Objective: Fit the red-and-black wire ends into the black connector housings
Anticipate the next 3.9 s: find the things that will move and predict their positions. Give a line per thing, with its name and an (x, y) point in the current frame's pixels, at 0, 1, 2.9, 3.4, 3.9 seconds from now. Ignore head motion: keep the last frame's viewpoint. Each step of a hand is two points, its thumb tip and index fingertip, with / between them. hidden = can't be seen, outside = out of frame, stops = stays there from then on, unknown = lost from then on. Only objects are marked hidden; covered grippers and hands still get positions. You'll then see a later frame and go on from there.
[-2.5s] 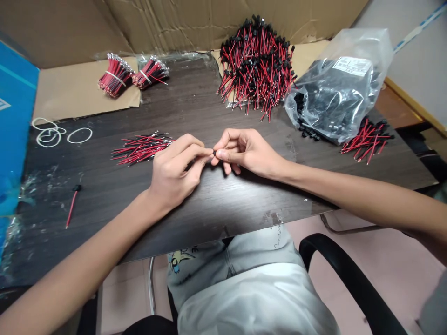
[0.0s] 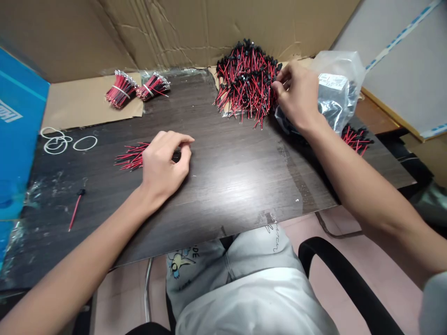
left hand: (187, 144)/(196, 146) (166, 156)/(176, 150) (161, 144)/(165, 147) (160, 148)/(169, 150) (162, 143)/(171, 149)
right hand: (278, 84)/(274, 79) (265, 96)/(255, 96) (295, 110)/(285, 116) (354, 53)/(376, 48) unknown

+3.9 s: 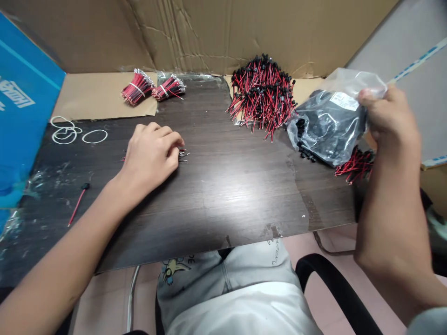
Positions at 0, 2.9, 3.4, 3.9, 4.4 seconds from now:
clear plastic bag of black connectors: hidden hidden (347, 110) (339, 113) (330, 117)

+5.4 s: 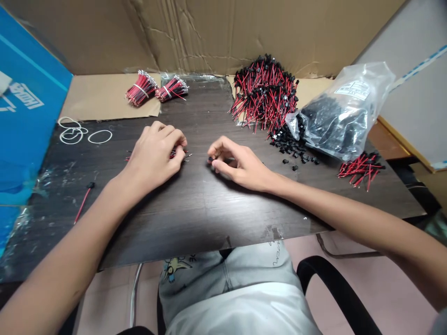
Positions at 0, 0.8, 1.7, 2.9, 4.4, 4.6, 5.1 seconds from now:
black connector housing: (211, 160) (214, 159) (214, 159) (215, 156) (229, 139) (228, 140) (226, 142)
black wire: hidden (207, 158) (202, 160) (200, 159) (211, 138) (211, 138) (209, 141)
left hand: (182, 147)/(187, 150) (204, 161)/(213, 156) (205, 163)/(214, 152) (208, 158)/(212, 152) (162, 148)/(168, 142) (171, 144)/(176, 143) (171, 144)/(180, 146)
right hand: (213, 166)/(212, 161) (218, 165)/(213, 162) (216, 162)/(215, 160) (214, 161)/(217, 158) (226, 143)/(232, 142) (225, 143)/(231, 143) (224, 146)/(230, 145)

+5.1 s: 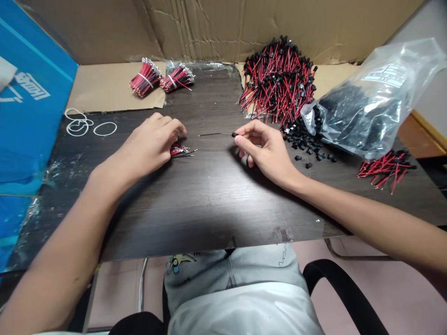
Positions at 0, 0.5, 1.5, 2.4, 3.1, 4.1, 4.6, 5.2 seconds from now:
black connector housing: (234, 135) (234, 135) (234, 136) (233, 137) (233, 137) (222, 150) (223, 151) (225, 148)
black wire: (215, 134) (215, 134) (215, 136) (215, 138) (215, 138) (213, 150) (215, 150) (211, 146)
red wire: hidden hidden hidden hidden (174, 142) (207, 151) (204, 149) (201, 148)
left hand: (176, 137)/(184, 139) (182, 148)/(196, 144) (186, 150)/(195, 147) (173, 135)/(179, 127) (187, 147)/(186, 144) (212, 153)/(225, 142) (209, 153)/(224, 141) (212, 151)/(225, 133)
right hand: (232, 139)/(237, 139) (232, 140)/(237, 139) (231, 140)/(237, 140) (230, 141)/(237, 141) (231, 142)/(237, 142) (225, 156)/(226, 156) (226, 157)/(227, 157) (226, 155)/(228, 152)

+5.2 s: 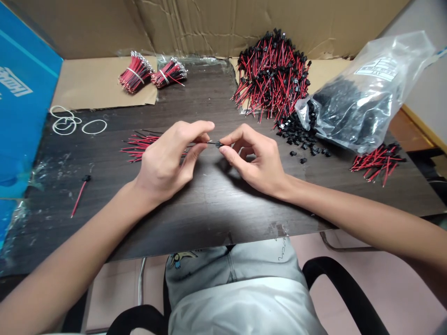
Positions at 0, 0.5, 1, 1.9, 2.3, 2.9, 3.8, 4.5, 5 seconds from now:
black connector housing: (219, 144) (217, 145) (218, 142) (217, 148) (220, 140) (230, 130) (284, 71) hidden hidden
black wire: (205, 142) (206, 144) hidden hidden hidden (211, 126) hidden hidden hidden
red wire: (193, 144) (202, 145) (210, 144) (213, 149) (209, 141) (211, 124) (270, 74) hidden hidden
left hand: (205, 148)/(217, 129) (209, 149)/(220, 135) (210, 150)/(220, 137) (209, 154)/(226, 147) (200, 145)/(214, 132) (185, 153)/(189, 150) (180, 149)/(188, 142) (184, 151)/(193, 144) (183, 151)/(193, 144)
right hand: (220, 151)/(222, 149) (216, 151)/(221, 149) (215, 151)/(221, 146) (210, 156)/(217, 151) (214, 146)/(221, 144) (227, 134)/(234, 135) (287, 78)/(282, 76) (303, 71)/(306, 51) (319, 78)/(311, 82)

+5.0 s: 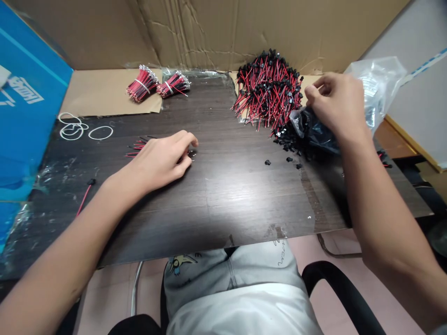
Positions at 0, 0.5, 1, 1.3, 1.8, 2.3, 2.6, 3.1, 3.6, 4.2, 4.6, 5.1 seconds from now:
black connector housing: hidden hidden hidden (278, 134) (221, 160) stops
black wire: hidden hidden hidden hidden hidden hidden hidden (191, 145) (208, 159) stops
left hand: (186, 156)/(196, 150) (186, 154)/(196, 148) (184, 135)/(193, 129) (188, 138)/(194, 134) (193, 146)/(197, 145) (186, 158)/(193, 157) (191, 162)/(192, 163) (199, 147)/(199, 149) (218, 164)/(216, 159) (219, 164)/(217, 160) (222, 165)/(217, 160) (223, 162)/(220, 157)
right hand: (310, 92)/(304, 95) (313, 95)/(309, 102) (286, 140)/(288, 138) (284, 134)/(291, 138) (223, 165)/(223, 154) (223, 170)/(222, 161) (223, 172)/(222, 160) (222, 170)/(223, 160) (220, 176)/(225, 160) stops

